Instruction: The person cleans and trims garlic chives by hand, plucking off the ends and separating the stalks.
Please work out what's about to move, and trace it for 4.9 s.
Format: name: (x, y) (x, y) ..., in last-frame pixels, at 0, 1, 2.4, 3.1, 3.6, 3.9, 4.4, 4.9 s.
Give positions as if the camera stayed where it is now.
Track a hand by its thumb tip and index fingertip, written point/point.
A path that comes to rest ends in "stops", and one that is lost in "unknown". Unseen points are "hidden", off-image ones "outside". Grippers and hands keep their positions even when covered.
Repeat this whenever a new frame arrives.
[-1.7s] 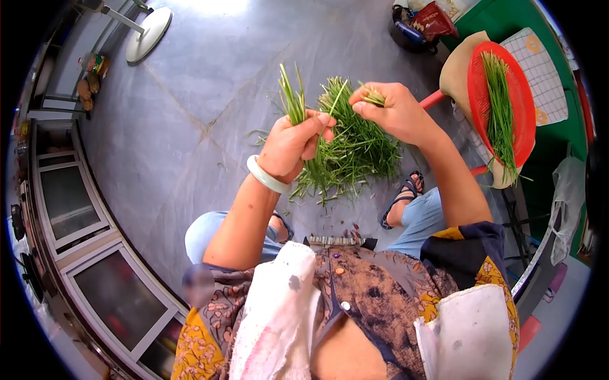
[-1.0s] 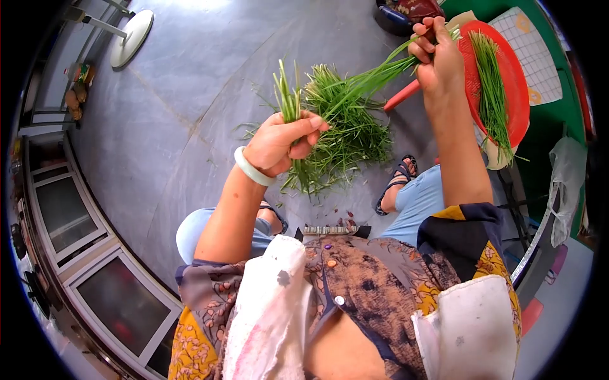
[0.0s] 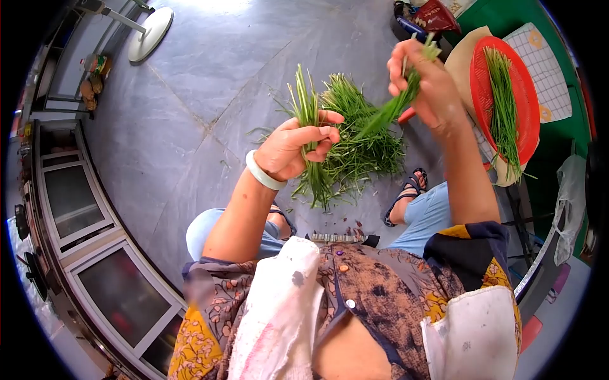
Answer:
bunch of garlic chives: (308, 122) (313, 121) (305, 111) (302, 114) (304, 114) (302, 114) (303, 115) (299, 112)
bunch of trimmed garlic chives: (404, 97) (426, 82) (363, 97) (404, 69) (368, 96) (368, 99) (383, 85) (377, 97)
left hand: (326, 129)/(339, 119) (322, 124)/(323, 134) (332, 116)/(334, 115) (331, 121)/(333, 120) (332, 116)/(335, 117) (330, 119)/(334, 121) (328, 121)/(334, 125) (325, 116)/(332, 121)
right hand: (408, 46)/(396, 58) (443, 33)/(438, 39) (347, 103)/(344, 88) (384, 70)/(384, 66) (341, 103)/(340, 110) (342, 106)/(340, 113) (361, 87)/(357, 90) (361, 106)/(364, 102)

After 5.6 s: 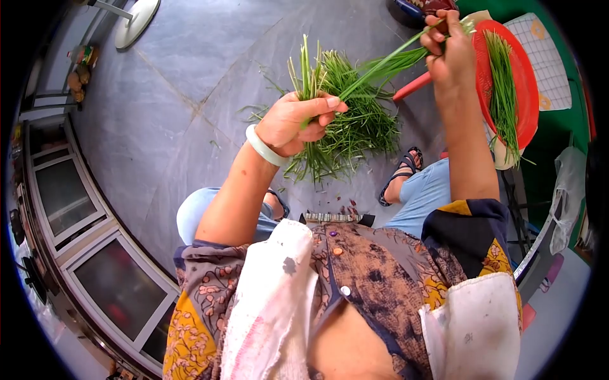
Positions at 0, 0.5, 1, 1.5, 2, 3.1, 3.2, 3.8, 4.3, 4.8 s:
bunch of garlic chives: (310, 93) (308, 93) (285, 101) (285, 87) (292, 98) (259, 85) (264, 85) (301, 88) (298, 88) (295, 88)
bunch of trimmed garlic chives: (414, 57) (436, 51) (437, 45) (443, 59) (337, 95) (374, 94) (374, 95) (363, 107) (366, 106) (363, 110)
left hand: (333, 99)/(341, 108) (331, 105)/(337, 112) (290, 77)/(297, 77) (303, 79)/(312, 87) (281, 71)/(307, 73) (275, 73)/(281, 78) (288, 73)/(292, 77) (329, 90)/(339, 94) (325, 94)/(334, 96) (324, 90)/(329, 93)
right hand: (453, 13)/(441, 15) (481, 18)/(470, 17) (494, 19)/(476, 13) (490, 16)/(474, 14) (311, 106)/(308, 101) (356, 47)/(348, 50) (355, 49)/(350, 53) (340, 59)/(339, 62) (341, 68)/(336, 63) (337, 80)/(329, 73)

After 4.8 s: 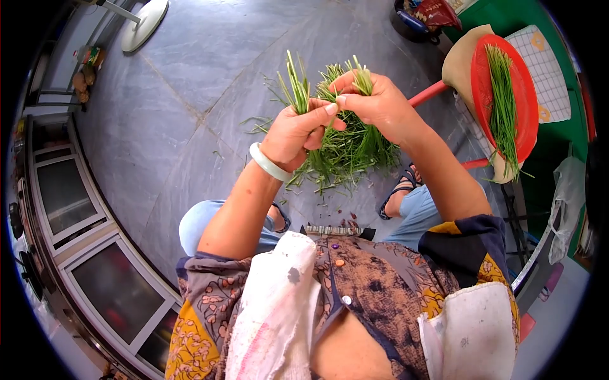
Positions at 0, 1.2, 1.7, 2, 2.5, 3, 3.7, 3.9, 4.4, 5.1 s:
bunch of garlic chives: (302, 104) (297, 104) (298, 103) (298, 104) (294, 103) (302, 104) (309, 111) (309, 111) (307, 111) (325, 117)
bunch of trimmed garlic chives: (367, 128) (365, 93) (363, 94) (374, 82) (368, 89) (385, 115) (376, 107) (400, 85) (427, 82) (353, 96)
left hand: (330, 108)/(335, 110) (326, 109)/(327, 112) (326, 109)/(329, 115) (325, 108)/(328, 116) (324, 104)/(329, 112) (330, 108)/(333, 117) (334, 114)/(337, 122) (334, 117)/(337, 125) (333, 118)/(339, 118) (340, 128)/(353, 126)
right hand: (343, 98)/(336, 91) (336, 101)/(333, 109) (340, 101)/(335, 108) (350, 82)/(350, 88) (350, 97)/(347, 96) (361, 70)/(363, 83) (392, 45)/(384, 51) (431, 34)/(419, 36) (447, 27)/(435, 30) (327, 104)/(320, 104)

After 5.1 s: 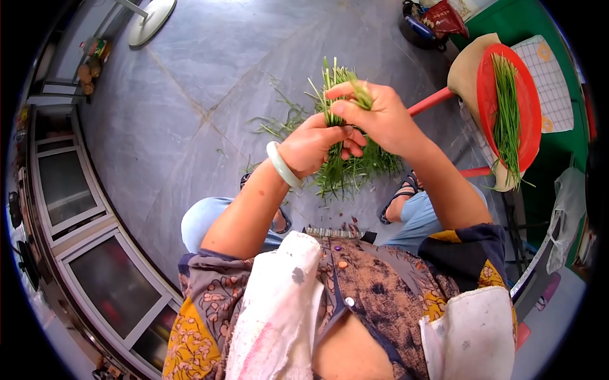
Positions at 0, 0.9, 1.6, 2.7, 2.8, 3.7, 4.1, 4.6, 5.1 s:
bunch of garlic chives: (334, 120) (307, 112) (276, 108) (323, 104) (322, 104) (318, 105) (307, 101) (318, 105) (317, 106)
bunch of trimmed garlic chives: (364, 100) (425, 90) (453, 88) (384, 128) (382, 128) (383, 85) (390, 84) (380, 96) (376, 98)
left hand: (349, 131)/(361, 130) (311, 97)/(321, 100) (277, 83)/(286, 84) (346, 112)/(350, 106) (345, 112)/(348, 107) (343, 114)/(346, 112) (332, 108)/(336, 108) (341, 114)/(343, 116) (340, 113)/(343, 117)
right hand: (337, 106)/(330, 106) (449, 39)/(437, 39) (485, 48)/(477, 44) (363, 84)/(356, 87) (361, 88)/(352, 88) (366, 85)/(370, 88) (368, 90)/(370, 94) (352, 104)/(351, 112) (354, 104)/(350, 113)

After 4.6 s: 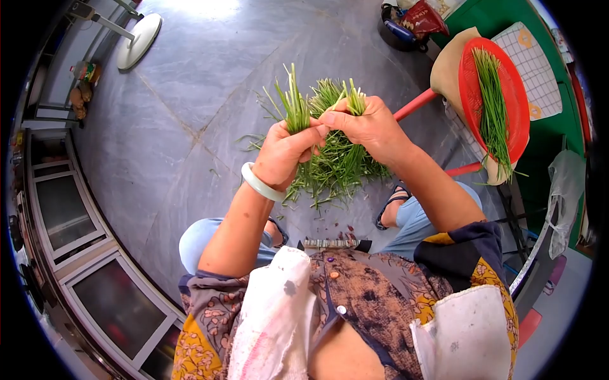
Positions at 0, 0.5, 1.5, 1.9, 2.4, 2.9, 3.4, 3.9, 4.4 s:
bunch of garlic chives: (298, 123) (296, 125) (297, 127) (293, 127) (295, 123) (303, 130) (275, 132) (266, 131) (271, 127)
bunch of trimmed garlic chives: (357, 108) (353, 110) (377, 89) (382, 84) (368, 139) (376, 112) (419, 90) (432, 85) (425, 90)
left hand: (320, 130)/(322, 131) (319, 130)/(323, 132) (320, 134)/(322, 139) (315, 133)/(317, 138) (316, 127)/(318, 132) (321, 133)/(325, 139) (293, 134)/(295, 141) (284, 132)/(286, 135) (285, 132)/(293, 128)
right hand: (330, 120)/(330, 127) (331, 120)/(329, 128) (358, 90)/(364, 94) (363, 87)/(370, 93) (337, 102)/(335, 111) (405, 48)/(389, 62) (466, 45)/(456, 48) (477, 48)/(467, 51) (466, 40)/(451, 41)

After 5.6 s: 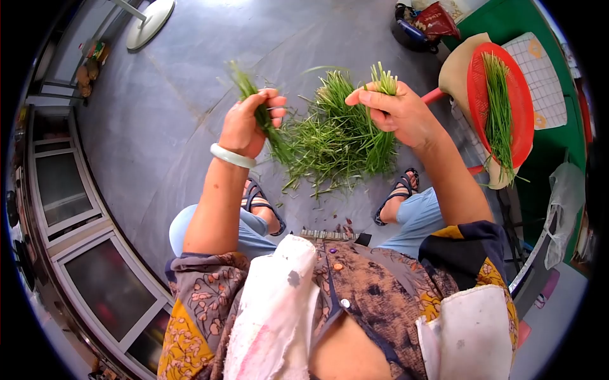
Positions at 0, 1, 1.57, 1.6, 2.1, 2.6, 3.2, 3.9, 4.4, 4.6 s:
bunch of garlic chives: (263, 114) (308, 115) (308, 118) (306, 116) (291, 109) (306, 114) (325, 115) (305, 117) (255, 125) (282, 102)
bunch of trimmed garlic chives: (383, 131) (367, 122) (401, 101) (402, 101) (361, 114) (374, 112) (364, 129) (411, 89) (424, 95) (389, 111)
left hand: (262, 93)/(273, 93) (333, 122)/(333, 121) (333, 127)/(336, 120) (331, 126)/(335, 117) (316, 107)/(321, 106) (327, 112)/(335, 112) (338, 123)/(346, 134) (320, 118)/(324, 124) (242, 88)/(248, 88) (309, 94)/(317, 91)
right hand: (363, 95)/(352, 104) (356, 78)/(344, 84) (403, 47)/(393, 44) (406, 46)/(398, 41) (334, 126)/(330, 117) (357, 90)/(349, 87) (344, 88)/(341, 88) (427, 38)/(423, 48) (442, 43)/(438, 54) (384, 58)/(383, 67)

